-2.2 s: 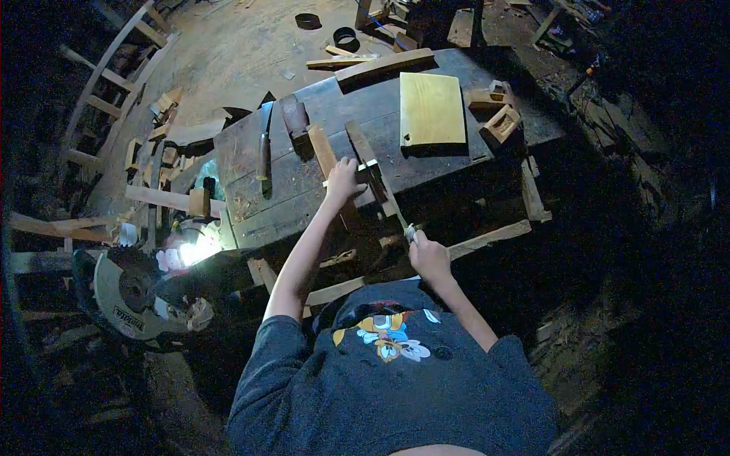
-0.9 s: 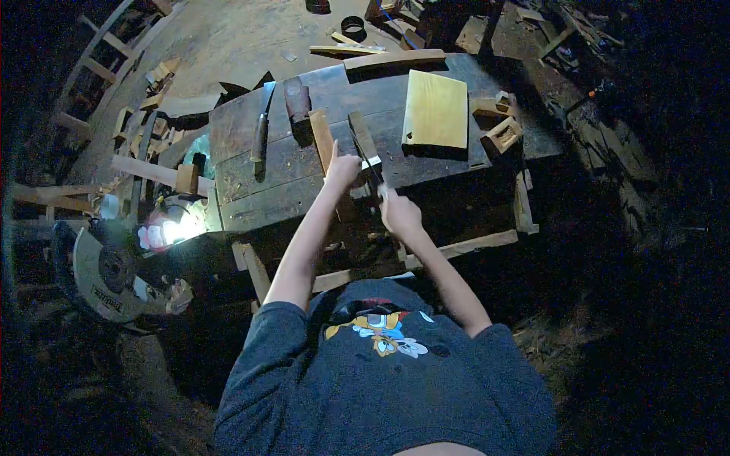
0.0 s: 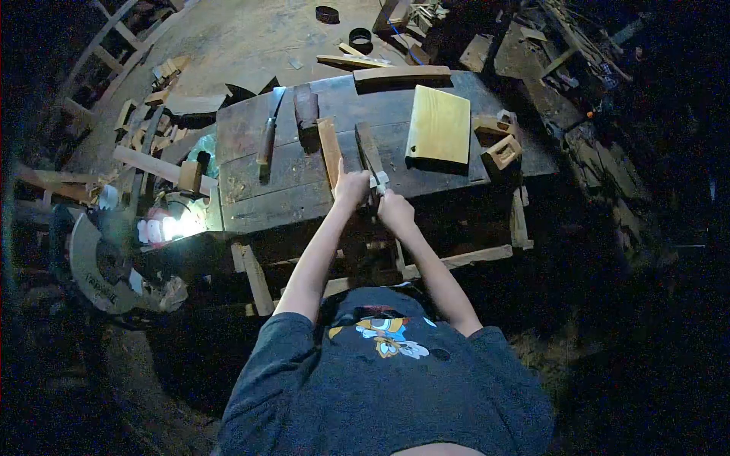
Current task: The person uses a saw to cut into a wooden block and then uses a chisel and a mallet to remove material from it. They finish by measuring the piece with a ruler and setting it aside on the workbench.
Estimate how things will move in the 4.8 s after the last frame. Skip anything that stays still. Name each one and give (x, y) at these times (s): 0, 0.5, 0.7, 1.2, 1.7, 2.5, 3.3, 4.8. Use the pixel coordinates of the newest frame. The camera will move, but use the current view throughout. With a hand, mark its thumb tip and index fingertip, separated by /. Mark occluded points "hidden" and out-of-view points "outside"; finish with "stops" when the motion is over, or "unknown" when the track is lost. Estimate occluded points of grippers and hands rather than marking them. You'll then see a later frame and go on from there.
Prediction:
narrow hand saw with pale handle: (372, 171) (388, 187) (390, 202) (383, 195) (395, 193) (387, 193) (376, 171) (375, 173)
small flat pale wooden piece: (366, 182) (360, 165) (367, 174) (363, 167) (363, 168) (366, 173) (367, 176) (362, 169)
left hand: (362, 178)/(362, 180) (366, 185)/(353, 170) (365, 186)/(359, 175) (365, 189)/(350, 171) (366, 186)/(351, 170) (366, 192)/(360, 174) (365, 179)/(364, 174) (364, 185)/(364, 168)
right hand: (383, 197)/(387, 196) (404, 218)/(410, 218) (408, 238)/(412, 236) (397, 227)/(402, 225) (413, 228)/(419, 226) (398, 226)/(400, 223) (382, 204)/(386, 201) (385, 204)/(388, 199)

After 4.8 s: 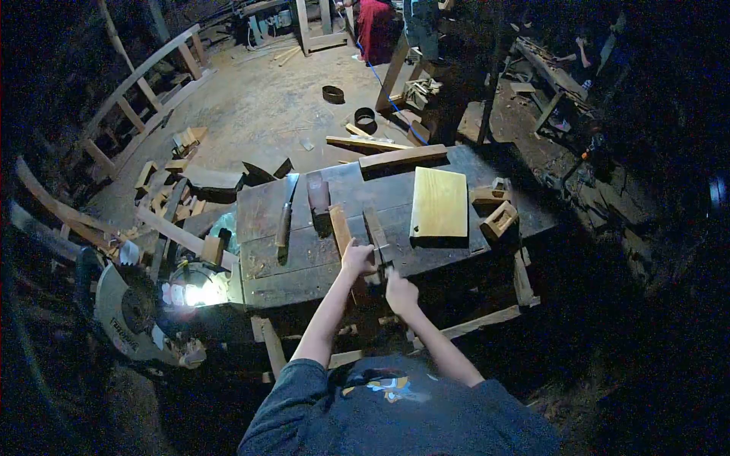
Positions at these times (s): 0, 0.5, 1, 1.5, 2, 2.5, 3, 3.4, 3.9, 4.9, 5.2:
narrow hand saw with pale handle: (381, 254) (377, 244) (390, 269) (399, 290) (392, 275) (382, 264) (438, 295) (395, 274) (390, 278) (385, 269) (382, 262)
right hand: (391, 281)/(394, 277) (387, 266)/(388, 264) (401, 294)/(404, 291) (413, 323)/(417, 320) (403, 302)/(406, 297) (395, 288)/(397, 283) (444, 326)/(446, 322) (412, 306)/(416, 305) (399, 303)/(402, 297) (395, 298)/(398, 289) (390, 288)/(395, 282)

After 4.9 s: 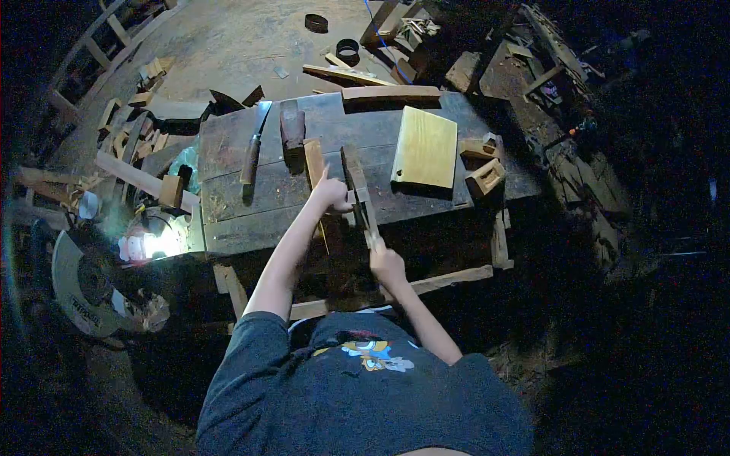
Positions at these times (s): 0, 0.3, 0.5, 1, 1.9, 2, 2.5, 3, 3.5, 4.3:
narrow hand saw with pale handle: (364, 217) (362, 209) (369, 229) (365, 206) (368, 226) (360, 205) (367, 224) (379, 249) (378, 221) (361, 207)
left hand: (351, 206)/(335, 196) (349, 205)/(336, 193) (350, 205)/(335, 194) (349, 199)/(331, 190) (348, 204)/(333, 193) (347, 206)/(334, 194) (349, 205)/(331, 193) (345, 204)/(330, 190) (347, 208)/(339, 191) (341, 194)/(339, 195)
right hand: (374, 250)/(377, 240) (369, 239)/(374, 232) (384, 268)/(386, 260) (377, 238)/(381, 235) (378, 261)/(380, 254) (369, 233)/(371, 227) (376, 256)/(379, 249) (392, 284)/(391, 272) (390, 259)/(395, 257) (370, 235)/(373, 234)

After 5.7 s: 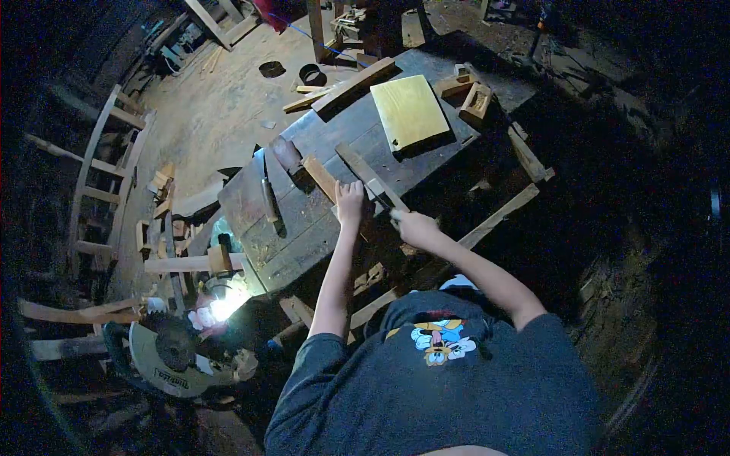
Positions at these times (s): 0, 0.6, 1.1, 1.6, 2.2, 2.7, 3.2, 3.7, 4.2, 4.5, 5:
narrow hand saw with pale handle: (382, 199) (428, 227) (384, 203) (371, 197) (373, 192) (380, 196) (363, 181) stops
small flat pale wooden piece: (365, 192) (357, 183) (357, 186) (355, 186) (355, 184) (350, 186) (351, 189) (356, 183) (347, 196) (347, 196) (355, 185)
left hand: (358, 191)/(357, 187) (366, 198)/(352, 187) (368, 196)/(352, 194) (366, 196)/(347, 193) (365, 193)/(347, 187) (354, 198)/(346, 181) (354, 200)/(349, 184) (360, 192)/(353, 173) (259, 189)/(292, 164) (263, 201)/(291, 177) (360, 192)/(346, 186)
right hand: (403, 223)/(397, 219) (452, 258)/(456, 254) (408, 230)/(413, 222) (393, 220)/(396, 214) (392, 216)/(395, 210) (401, 219)/(403, 211) (382, 203)/(387, 204) stops

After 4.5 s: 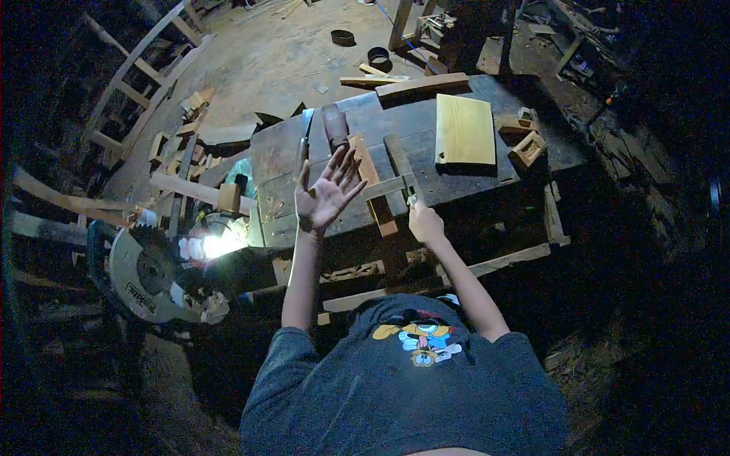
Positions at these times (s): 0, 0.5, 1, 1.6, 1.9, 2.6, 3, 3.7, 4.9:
narrow hand saw with pale handle: (405, 185) (403, 180) (405, 180) (404, 175) (417, 196) (419, 192) (417, 196) (405, 176) (415, 201)
small flat pale wooden piece: (383, 188) (393, 179) (395, 179) (394, 175) (393, 173) stops
left hand: (309, 161)/(344, 149) (395, 188)/(385, 177) (392, 185)/(384, 175) (395, 183)/(385, 173) (395, 181)/(385, 170) (394, 175)/(381, 168) (387, 178)/(389, 166) (388, 178)/(383, 162) (385, 185)/(388, 162)
right hand: (412, 207)/(418, 209) (414, 203)/(417, 204) (417, 206)/(416, 205) (413, 197)/(415, 195) (434, 227)/(437, 226) (434, 222)/(438, 222) (431, 227)/(435, 228) (417, 198)/(420, 199) (429, 229)/(434, 228)

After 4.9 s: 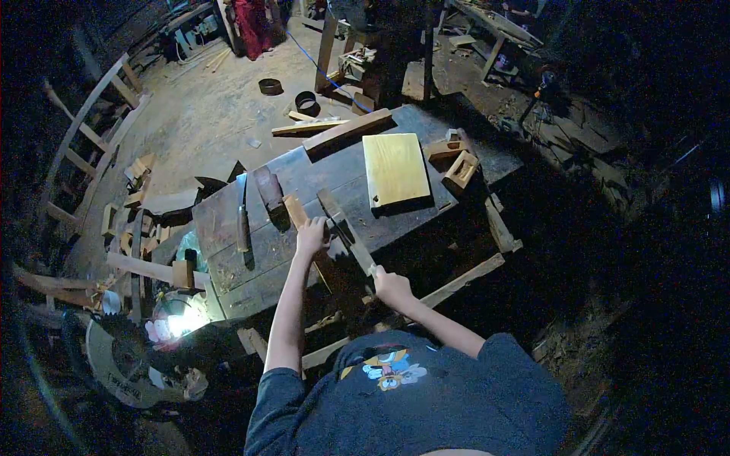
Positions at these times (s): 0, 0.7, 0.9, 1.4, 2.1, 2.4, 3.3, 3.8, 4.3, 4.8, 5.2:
narrow hand saw with pale handle: (356, 253) (345, 232) (343, 232) (345, 234) (352, 246) (336, 222) (360, 253) (364, 249) (340, 228) (346, 232) (346, 230)
small flat pale wooden piece: (328, 225) (330, 223) (333, 229) (329, 224) (328, 223) (330, 224) (338, 236) (335, 230) (338, 237) stops
left hand: (325, 240)/(324, 218) (324, 240)/(326, 220) (329, 245)/(330, 221) (336, 238)/(324, 225) (339, 236)/(324, 220) (340, 239)/(328, 222) (334, 249)/(328, 238) (336, 243)/(329, 233) (338, 250)/(332, 240) stops
right hand: (375, 277)/(380, 274) (358, 254)/(361, 251) (356, 251)/(360, 251) (359, 261)/(364, 260) (372, 270)/(377, 268) (351, 244)/(354, 242) (379, 282)/(385, 279) (387, 274)/(392, 273) (355, 246)/(357, 244) (362, 254)/(364, 252) (364, 253)/(362, 248)

